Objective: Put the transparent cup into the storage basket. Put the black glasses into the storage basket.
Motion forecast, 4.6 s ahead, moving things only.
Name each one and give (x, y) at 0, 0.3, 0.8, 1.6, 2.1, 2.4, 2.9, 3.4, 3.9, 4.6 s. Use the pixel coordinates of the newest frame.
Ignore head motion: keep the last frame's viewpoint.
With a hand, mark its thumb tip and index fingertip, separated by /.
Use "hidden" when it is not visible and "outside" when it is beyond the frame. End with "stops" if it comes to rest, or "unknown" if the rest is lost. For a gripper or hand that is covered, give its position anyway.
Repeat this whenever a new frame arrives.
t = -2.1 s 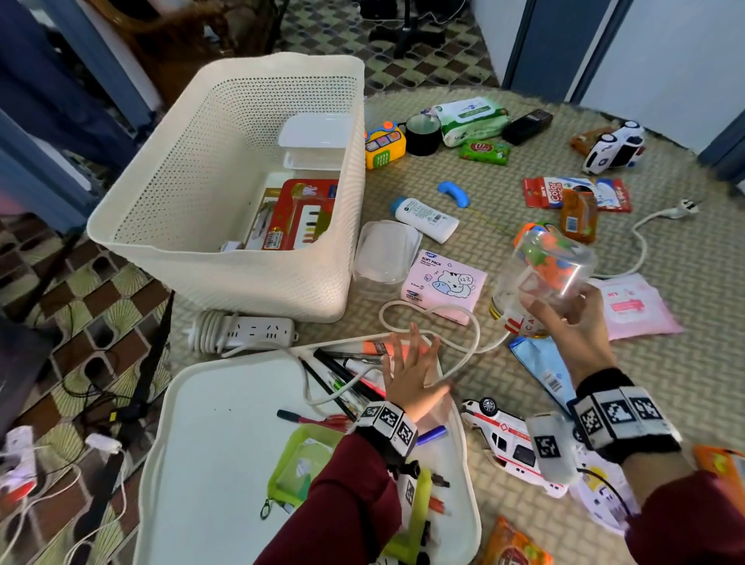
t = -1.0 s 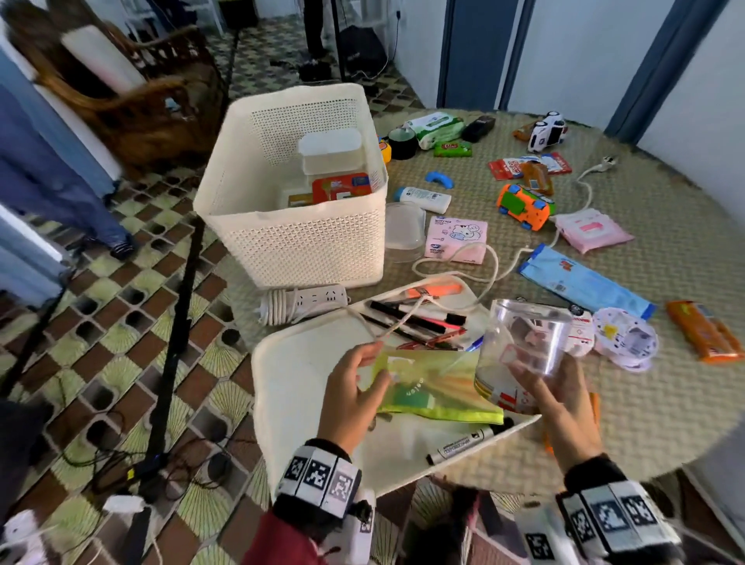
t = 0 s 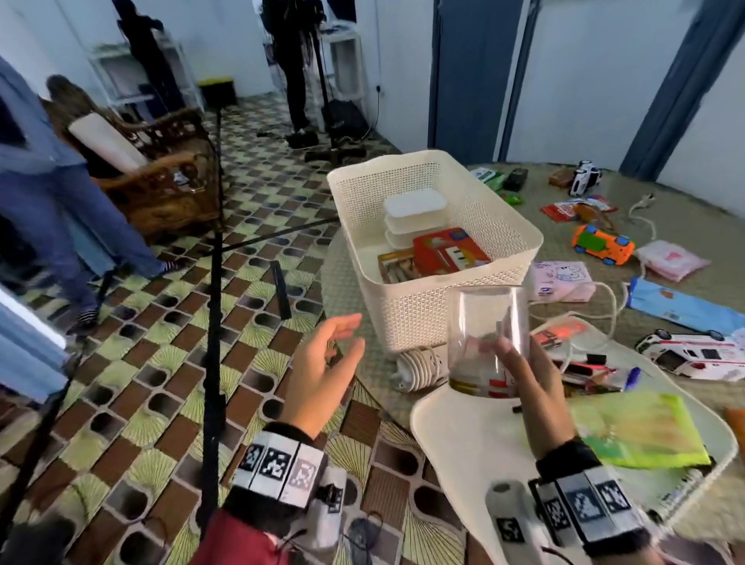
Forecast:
transparent cup with fragile label: (488, 341) (438, 246) (390, 131) (372, 177) (370, 227) (373, 235) (367, 219) (361, 221) (359, 225) (357, 215)
left hand: (367, 340)/(367, 321) (341, 255)/(345, 240) (335, 166)/(339, 159) (358, 174)/(364, 164) (358, 174)/(363, 162) (357, 173)/(363, 161) (357, 172)/(363, 162) (358, 172)/(364, 162) (358, 172)/(363, 161) (342, 157)/(350, 159)
right hand: (506, 349)/(496, 325) (446, 239)/(444, 237) (397, 128)/(406, 146) (368, 166)/(396, 170) (359, 234)/(387, 219) (362, 243)/(392, 225) (359, 231)/(382, 210) (351, 230)/(371, 211) (361, 241)/(371, 220) (356, 185)/(357, 184)

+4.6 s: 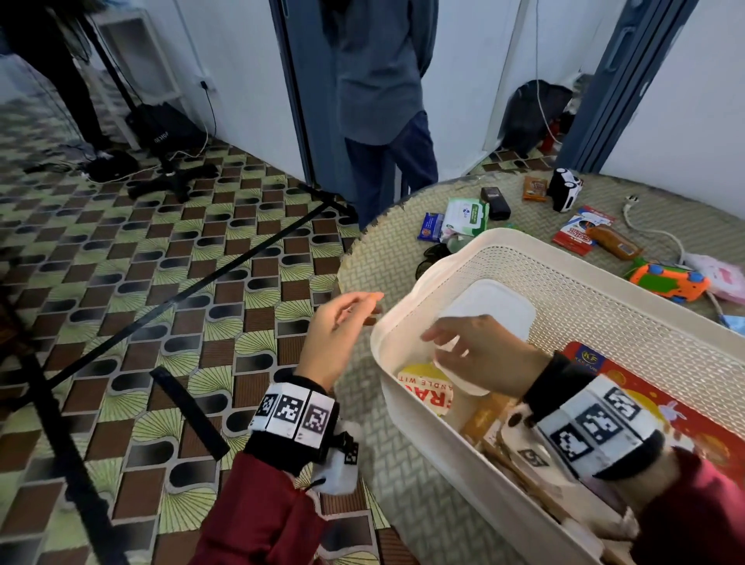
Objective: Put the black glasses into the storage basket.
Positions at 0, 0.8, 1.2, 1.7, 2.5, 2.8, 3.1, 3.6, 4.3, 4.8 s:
black glasses: (430, 261) (430, 261) (430, 261) (430, 261) (430, 261) (430, 261) (430, 257) (428, 266) (428, 228) (424, 223)
left hand: (374, 298)/(386, 294) (225, 330)/(240, 330) (265, 304)/(275, 302) (337, 248)/(343, 250) (388, 244)/(422, 227) (387, 234)/(422, 226) (387, 235)/(422, 228) (388, 236)/(422, 229) (395, 254)/(421, 234) (431, 237)/(444, 235)
right hand: (433, 351)/(420, 338) (278, 374)/(273, 377) (318, 340)/(315, 346) (375, 304)/(367, 300) (408, 267)/(407, 259) (412, 269)/(412, 260) (428, 254)/(437, 249) (421, 258)/(433, 264) (413, 212)/(434, 218) (411, 195)/(436, 209)

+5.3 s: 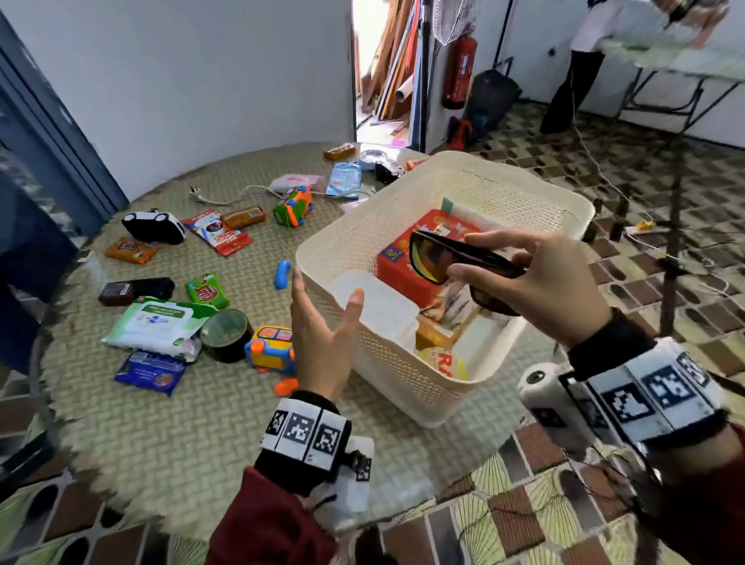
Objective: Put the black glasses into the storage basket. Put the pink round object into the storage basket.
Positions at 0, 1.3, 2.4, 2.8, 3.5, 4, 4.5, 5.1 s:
black glasses: (466, 268) (443, 277) (436, 336) (436, 337) (437, 332) stops
left hand: (361, 289)/(295, 265) (358, 306)/(308, 265) (347, 316)/(307, 270) (347, 315)/(308, 271) (347, 315)/(309, 271) (346, 315)/(308, 271) (344, 296)/(322, 275) (404, 242)/(395, 223)
right hand: (453, 271)/(462, 239) (449, 278)/(430, 271) (444, 335)/(417, 330) (437, 334)/(411, 333) (440, 335)/(409, 330) (442, 339)/(407, 336) (432, 305)/(406, 306) (463, 197)/(444, 196)

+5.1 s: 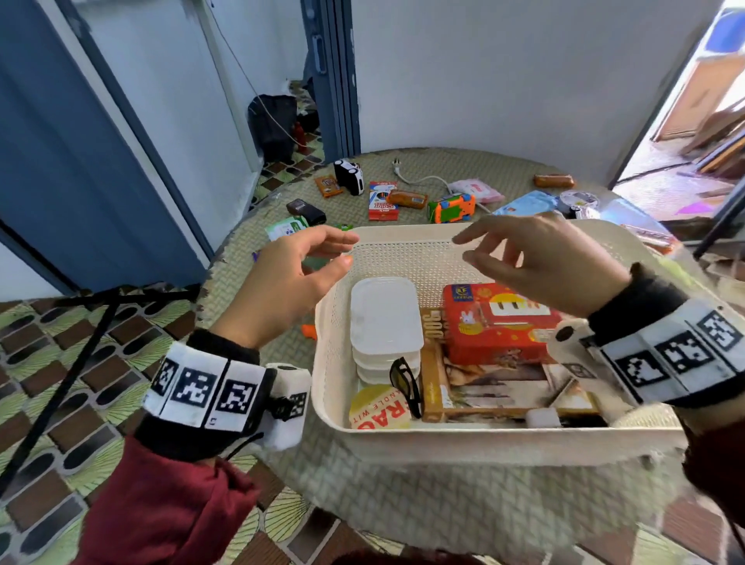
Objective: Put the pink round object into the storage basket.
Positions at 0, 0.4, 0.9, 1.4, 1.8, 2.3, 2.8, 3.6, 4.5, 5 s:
left hand: (347, 256)/(359, 237) (434, 357)/(461, 347) outside outside outside outside outside outside (669, 216)/(666, 208) (619, 182)/(586, 186)
right hand: (462, 258)/(451, 247) (616, 366)/(596, 350) outside outside outside outside outside outside (684, 210)/(673, 215) (617, 180)/(612, 187)

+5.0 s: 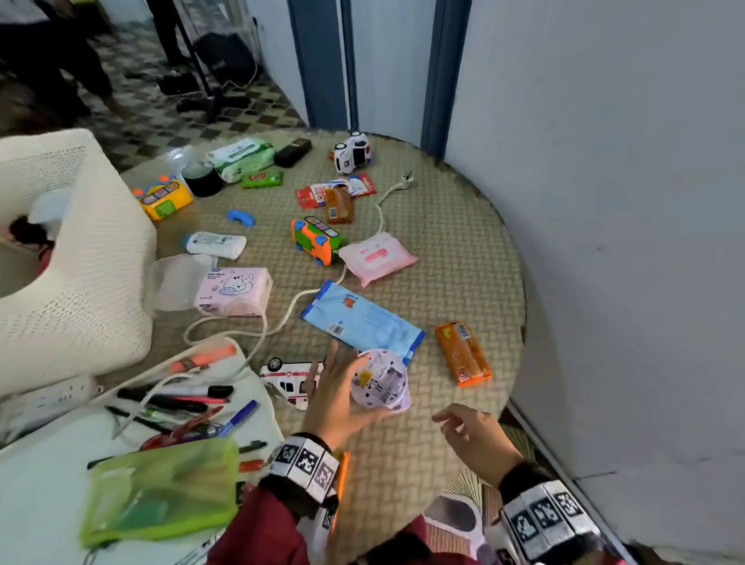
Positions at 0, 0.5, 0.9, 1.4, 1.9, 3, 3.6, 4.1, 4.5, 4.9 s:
pale pink round device: (380, 380) (383, 380) (329, 344) (277, 369) (272, 380) (307, 352) (320, 340) (333, 337) (343, 336) (337, 327)
pale pink cover plate: (402, 404) (402, 404) (389, 390) (385, 394) (349, 340) (343, 331) (335, 324) (331, 328) (341, 330) (336, 322)
left hand: (391, 407)/(370, 357) (399, 401)/(372, 339) (352, 366)/(309, 315) (299, 397)/(248, 339) (286, 421)/(240, 353) (307, 407)/(271, 329) (324, 392)/(289, 317) (330, 389)/(306, 307) (340, 387)/(318, 308) (338, 373)/(314, 299)
right hand: (448, 427)/(431, 422) (446, 395)/(432, 394) (391, 390)/(388, 379) (370, 412)/(390, 378) (356, 320)/(340, 329) (350, 303)/(343, 314) (332, 325)/(333, 299) (325, 364)/(334, 310) (336, 363)/(345, 314) (347, 350)/(346, 301)

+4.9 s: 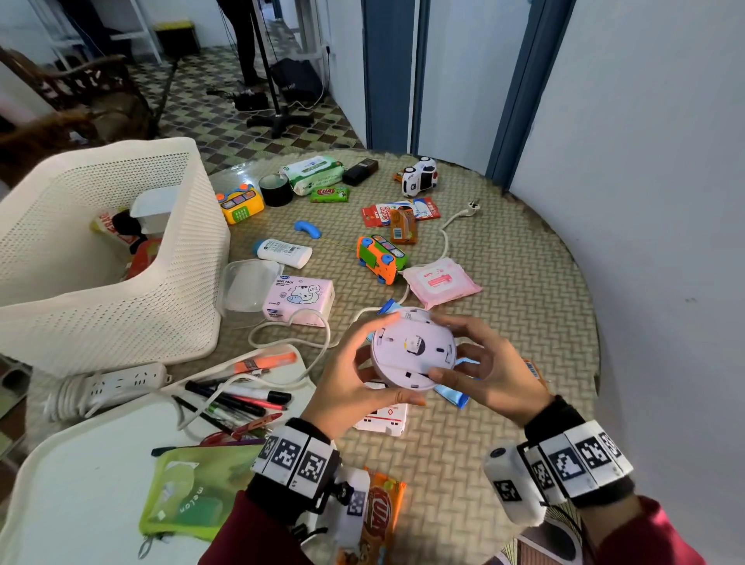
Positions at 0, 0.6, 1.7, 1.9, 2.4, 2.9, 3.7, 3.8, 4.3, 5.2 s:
pale pink round device: (412, 351) (410, 344) (421, 372) (400, 389) (299, 438) (211, 520) outside outside outside (18, 159)
pale pink cover plate: (416, 346) (411, 341) (408, 374) (388, 391) (284, 435) (196, 511) hidden hidden hidden hidden
left hand: (423, 401)/(399, 320) (423, 394)/(388, 312) (362, 370)/(357, 339) (320, 384)/(320, 355) (232, 416)/(234, 396) (161, 459)/(174, 436) outside outside outside (12, 153)/(17, 136)
right hand: (431, 377)/(432, 326) (419, 375)/(438, 331) (407, 380)/(416, 329) (385, 393)/(399, 349) (275, 444)/(302, 406) (180, 529)/(229, 476) outside outside outside outside/(38, 151)

